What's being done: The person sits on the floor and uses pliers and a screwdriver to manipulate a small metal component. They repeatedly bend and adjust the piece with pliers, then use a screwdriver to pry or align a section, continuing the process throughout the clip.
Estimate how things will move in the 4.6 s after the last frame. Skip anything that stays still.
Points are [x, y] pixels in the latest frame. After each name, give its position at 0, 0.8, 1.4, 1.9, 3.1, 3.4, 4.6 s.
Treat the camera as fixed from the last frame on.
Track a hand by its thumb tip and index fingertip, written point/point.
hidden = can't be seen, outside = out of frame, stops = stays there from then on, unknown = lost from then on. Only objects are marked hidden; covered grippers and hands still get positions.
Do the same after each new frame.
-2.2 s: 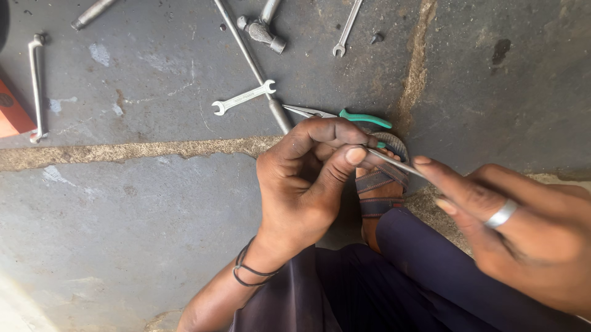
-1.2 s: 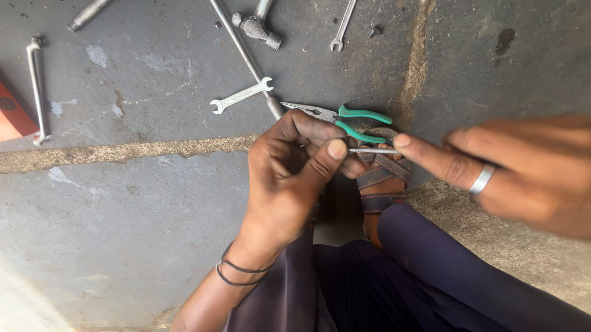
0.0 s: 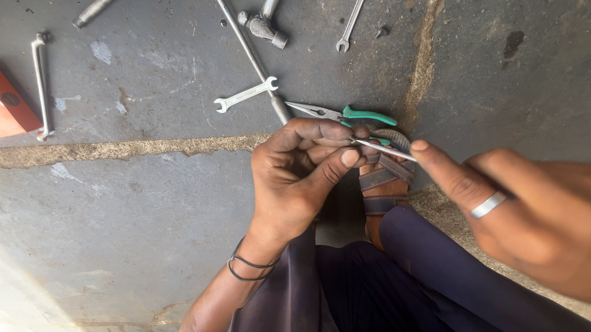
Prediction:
red-handled screwdriver: [397, 153] [386, 169] [397, 117] [384, 100] [397, 92] stops
small metal clip: [354, 141] [354, 160] [321, 131] [353, 126] [470, 166] [466, 161] [359, 128]
left hand: [349, 155]/[345, 135] [351, 160]/[337, 162] [319, 138]/[320, 127] [343, 129]/[350, 123] [466, 172]/[446, 154] [465, 164]/[449, 142] [359, 132]/[352, 134]
right hand: [474, 196]/[424, 163] [435, 206]/[410, 178] [430, 137]/[424, 122] [401, 116]/[398, 102] [494, 167]/[493, 148] [491, 163]/[491, 147] [367, 133]/[369, 122]

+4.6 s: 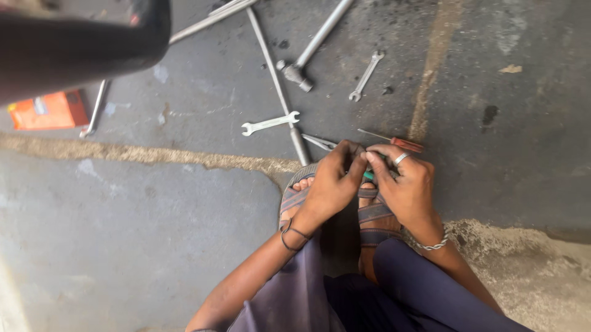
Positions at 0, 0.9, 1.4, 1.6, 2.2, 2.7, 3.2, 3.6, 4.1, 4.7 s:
red-handled screwdriver: [395, 141] [395, 141] [395, 141] [395, 141] [406, 120] [404, 126] [392, 123] stops
green-handled needle-nose pliers: [327, 145] [327, 145] [327, 145] [327, 145] [327, 145] [327, 145] [375, 139] [380, 140] [417, 178] [421, 189]
small metal clip: [364, 151] [365, 162] [356, 150] [353, 145] [343, 132] [350, 128] [362, 122] [344, 120] [360, 118] [373, 123]
left hand: [364, 156]/[358, 158] [359, 167]/[357, 168] [367, 166]/[363, 157] [375, 161]/[368, 162] [339, 132]/[339, 130] [346, 131]/[349, 123] [351, 126]/[364, 127] [336, 122]/[351, 127] [353, 122]/[361, 115] [363, 130]/[364, 126]
right hand: [369, 154]/[371, 146] [377, 166]/[381, 158] [385, 169]/[392, 159] [385, 165]/[393, 155] [409, 136]/[406, 123] [402, 142]/[410, 132] [360, 164]/[365, 136] [384, 162]/[387, 155] [420, 213]/[398, 213] [433, 222]/[411, 228]

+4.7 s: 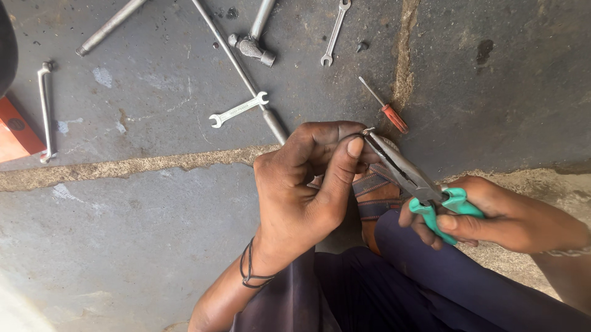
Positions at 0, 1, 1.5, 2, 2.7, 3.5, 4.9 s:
green-handled needle-nose pliers: [427, 193] [432, 187] [426, 190] [415, 192] [396, 199] [414, 201] [415, 211]
small metal clip: [368, 131] [360, 127] [357, 126] [352, 135] [343, 138] [348, 147] [355, 154]
left hand: [356, 142]/[356, 133] [352, 146]/[348, 135] [351, 141]/[343, 132] [347, 139]/[339, 130] [329, 138]/[336, 137] [330, 147]/[333, 141] [335, 150]/[351, 144]
right hand: [438, 221]/[413, 223] [429, 225]/[456, 230] [424, 228]/[451, 233] [408, 219]/[416, 218] [396, 229]/[402, 235] [419, 236]/[411, 234] [420, 239]/[417, 236]

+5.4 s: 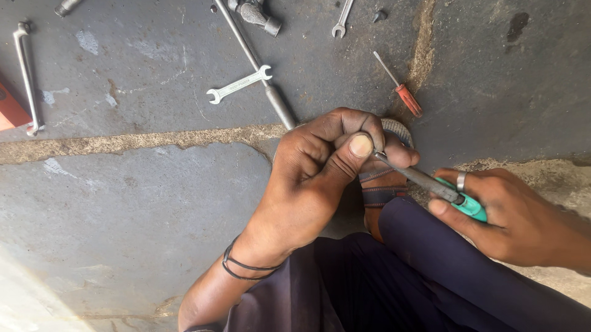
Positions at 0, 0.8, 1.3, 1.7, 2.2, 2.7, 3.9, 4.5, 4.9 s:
red-handled screwdriver: [401, 89] [401, 89] [401, 89] [401, 89] [401, 89] [401, 89] [401, 89] [410, 72] [395, 66]
green-handled needle-nose pliers: [447, 193] [450, 192] [450, 194] [444, 204] [445, 194] [454, 204] [391, 112] [392, 102] [392, 102]
small metal clip: [378, 153] [377, 147] [380, 143] [383, 147] [383, 152] [393, 166] [331, 76] [338, 53] [335, 67]
left hand: [363, 139]/[383, 148] [354, 138]/[377, 147] [363, 148]/[377, 142] [370, 149]/[386, 147] [358, 145]/[382, 151] [373, 158]/[391, 160] [322, 67]/[326, 68] [331, 61]/[330, 51] [334, 58]/[332, 50]
right hand: [434, 213]/[435, 213] [440, 219]/[448, 221] [445, 225]/[451, 229] [442, 235]/[453, 241] [436, 220]/[444, 221] [440, 231]/[443, 229] [402, 142]/[410, 109] [405, 86]/[419, 77] [385, 83]/[394, 72]

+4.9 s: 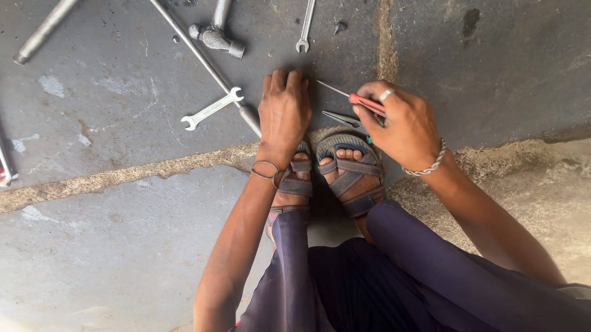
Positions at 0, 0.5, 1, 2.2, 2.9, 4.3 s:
red-handled screwdriver: [356, 99] [373, 97] [385, 116] [354, 90] [349, 85] [368, 84]
green-handled needle-nose pliers: [356, 123] [356, 123] [366, 131] [334, 90] [326, 94] [368, 81]
small metal clip: [306, 92] [304, 108] [293, 112] hidden hidden [294, 82]
left hand: [304, 83]/[301, 76] [301, 116]/[298, 109] [289, 120]/[294, 108] [314, 101]/[307, 89] [303, 65]/[294, 53] [288, 88]/[283, 80]
right hand: [354, 106]/[361, 95] [376, 106]/[385, 103] [385, 145]/[396, 104] [333, 113]/[351, 92] [338, 93]/[343, 89] [345, 125]/[324, 123]

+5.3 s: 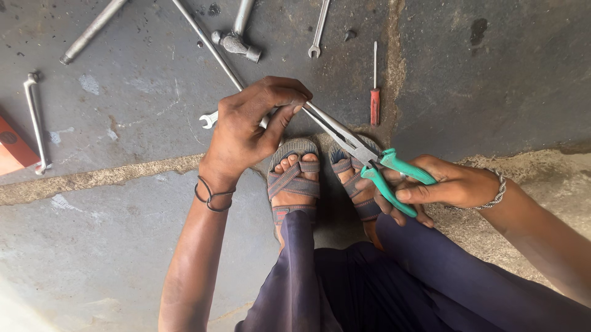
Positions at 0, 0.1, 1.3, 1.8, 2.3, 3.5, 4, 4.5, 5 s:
red-handled screwdriver: [375, 90] [375, 90] [375, 90] [375, 90] [375, 90] [389, 97] [403, 72] stops
green-handled needle-nose pliers: [367, 155] [368, 154] [340, 139] [340, 128] [342, 124] [307, 111] [320, 145] [316, 155] [309, 153]
small metal clip: [304, 103] [306, 102] [306, 79] [315, 71] [351, 50] [342, 68] [372, 98] [368, 119] [360, 117]
left hand: [300, 106]/[301, 101] [302, 106]/[300, 101] [302, 83]/[302, 75] [362, 137]/[356, 120] [361, 137]/[340, 131] [308, 125]/[305, 95] [317, 169]/[326, 127] [310, 179]/[320, 134] [303, 179]/[313, 133]
right hand: [401, 193]/[363, 186] [401, 192]/[364, 195] [327, 169]/[345, 174] [333, 159]/[340, 150] [321, 170]/[316, 146] [388, 110]/[393, 104] [381, 98]/[367, 92] [374, 116]/[365, 119] [368, 117]/[361, 115]

